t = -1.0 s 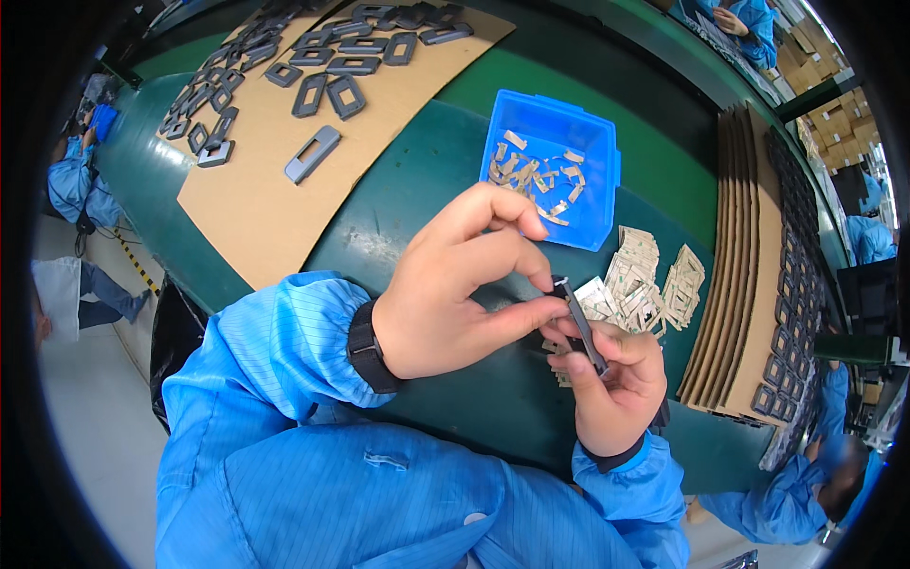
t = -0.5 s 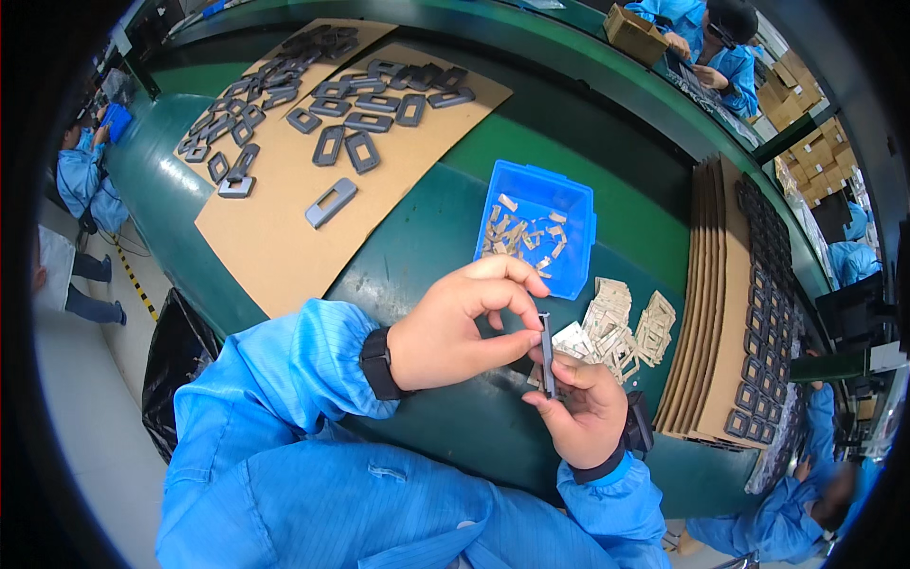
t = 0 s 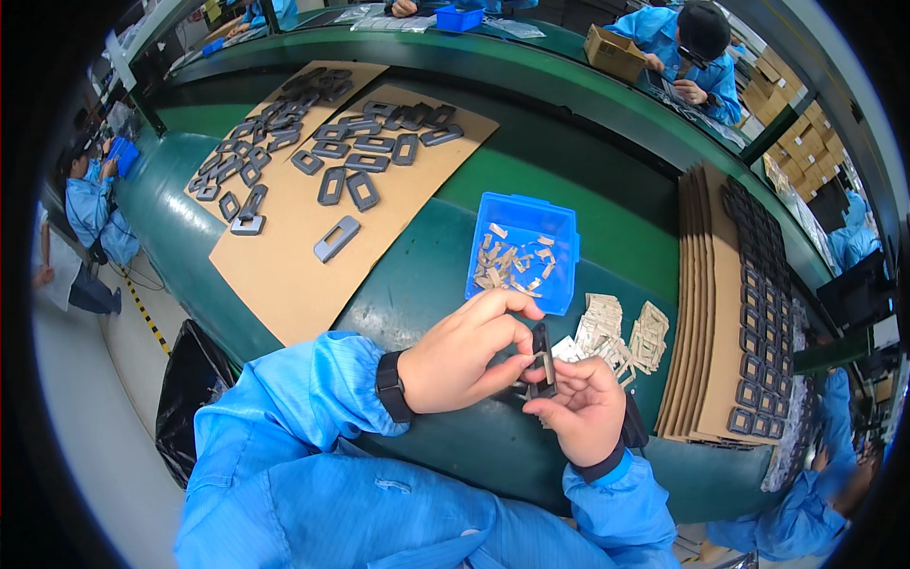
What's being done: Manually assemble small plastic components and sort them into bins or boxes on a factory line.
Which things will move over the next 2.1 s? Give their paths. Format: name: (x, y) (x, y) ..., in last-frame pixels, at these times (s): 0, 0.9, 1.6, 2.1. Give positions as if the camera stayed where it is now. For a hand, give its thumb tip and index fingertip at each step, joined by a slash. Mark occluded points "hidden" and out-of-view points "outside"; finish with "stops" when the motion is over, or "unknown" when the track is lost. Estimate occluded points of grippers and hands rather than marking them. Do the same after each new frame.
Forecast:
dark gray plastic frame housing: (543, 361) (560, 347) (582, 387) (583, 394)
left hand: (520, 361)/(523, 350) (537, 310)/(551, 268) (542, 395)/(569, 365) (541, 405)/(569, 374)
right hand: (528, 408)/(552, 369) (582, 356)/(574, 331) (568, 394)/(573, 372) (572, 404)/(578, 381)

